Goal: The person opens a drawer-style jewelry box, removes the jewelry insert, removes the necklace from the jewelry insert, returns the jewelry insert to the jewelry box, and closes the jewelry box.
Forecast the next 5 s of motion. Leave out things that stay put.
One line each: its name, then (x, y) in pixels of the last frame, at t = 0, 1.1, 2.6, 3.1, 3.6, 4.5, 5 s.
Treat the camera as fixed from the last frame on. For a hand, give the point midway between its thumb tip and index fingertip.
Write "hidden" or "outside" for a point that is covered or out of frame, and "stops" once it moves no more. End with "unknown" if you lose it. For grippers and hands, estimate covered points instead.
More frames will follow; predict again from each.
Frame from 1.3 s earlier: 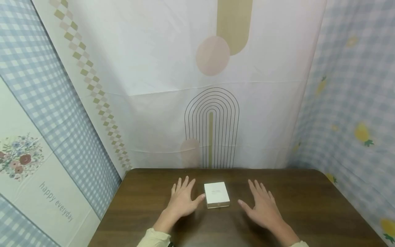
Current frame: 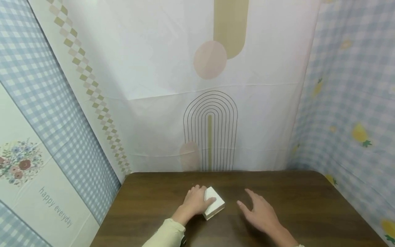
white drawer-style jewelry box: (210, 203) (205, 208) (206, 208) (208, 210) (209, 211) stops
left hand: (212, 195) (204, 200) stops
right hand: (243, 196) (222, 214) (218, 219) (223, 222) (228, 225) (234, 227) (235, 227)

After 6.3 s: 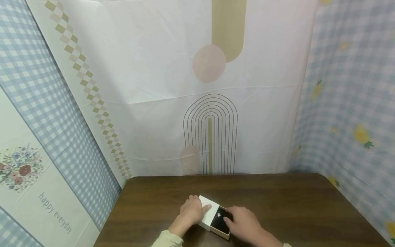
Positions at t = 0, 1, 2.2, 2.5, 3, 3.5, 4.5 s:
black square jewelry insert: (221, 221) (220, 220) (222, 220) (223, 219) (227, 214) (232, 203) (254, 175)
silver pendant necklace: (219, 215) (219, 215) (219, 214) (221, 213) (226, 207) (229, 199) (251, 171)
right hand: (226, 216) (227, 222) (228, 213) (229, 213) (235, 208) (240, 200) (262, 174)

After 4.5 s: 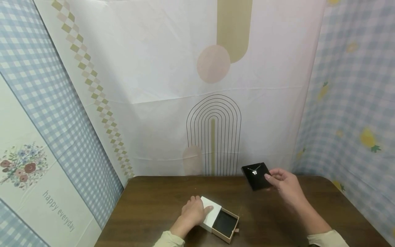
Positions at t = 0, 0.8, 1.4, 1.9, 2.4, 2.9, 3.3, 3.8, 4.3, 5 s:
black square jewelry insert: (257, 176) (263, 180) (259, 184) (252, 189) (251, 191) (252, 191) (252, 195) (249, 196) (250, 197) (252, 201)
silver pendant necklace: (254, 172) (261, 176) (256, 181) (249, 185) (248, 187) (248, 187) (249, 191) (249, 192) (249, 193) (253, 189)
left hand: (207, 203) (207, 203) (219, 192) (246, 191) (247, 195) (247, 195) (247, 199) (247, 199) (248, 201) (247, 203)
right hand: (265, 176) (272, 179) (268, 184) (261, 188) (260, 189) (263, 185) (260, 187) (253, 193) (253, 194) (255, 186)

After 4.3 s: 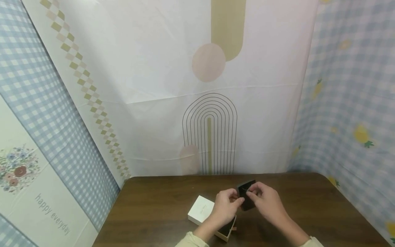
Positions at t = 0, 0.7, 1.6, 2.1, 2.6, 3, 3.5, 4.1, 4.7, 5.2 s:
black square jewelry insert: (247, 195) (250, 199) (246, 201) (244, 201) (241, 201) (239, 200) (238, 200) (234, 197) stops
silver pendant necklace: (246, 191) (249, 187) (254, 173) (260, 165) (262, 162) (273, 152) (284, 159) (284, 178) (286, 198) (281, 202)
left hand: (245, 199) (244, 202) (241, 204) (239, 204) (235, 206) (233, 204) (232, 203) (228, 201) stops
right hand: (250, 192) (252, 184) (260, 168) (267, 157) (272, 150) (282, 143) (288, 142) (286, 159) (288, 171) (284, 185)

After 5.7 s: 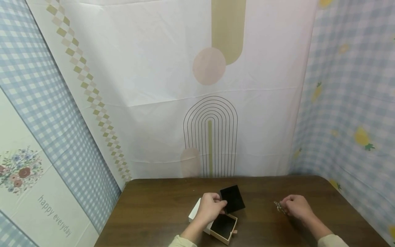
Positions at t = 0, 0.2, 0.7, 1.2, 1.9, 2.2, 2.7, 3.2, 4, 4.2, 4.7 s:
black square jewelry insert: (233, 199) (232, 199) (232, 200) (232, 199) (232, 198) (234, 197) (235, 195) (237, 194) (241, 193) (241, 194) (238, 205)
left hand: (227, 203) (226, 203) (226, 205) (226, 203) (227, 202) (229, 203) (232, 200) (227, 194) (217, 203) stops
right hand: (283, 204) (283, 209) (281, 210) (276, 198) (256, 192) (250, 194) (245, 196) (248, 194) (250, 192) (251, 192) (246, 200)

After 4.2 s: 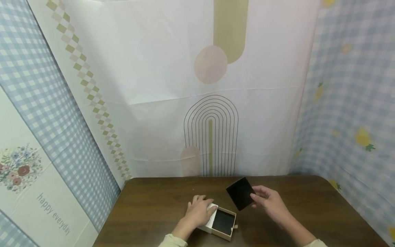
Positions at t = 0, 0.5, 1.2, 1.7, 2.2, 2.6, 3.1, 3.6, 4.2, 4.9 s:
black square jewelry insert: (241, 193) (238, 205) (229, 219) (225, 220) (223, 220) stops
right hand: (251, 192) (246, 200) (236, 211) (230, 213) (229, 211) (229, 214) (227, 219) (226, 220) (234, 212) (235, 225)

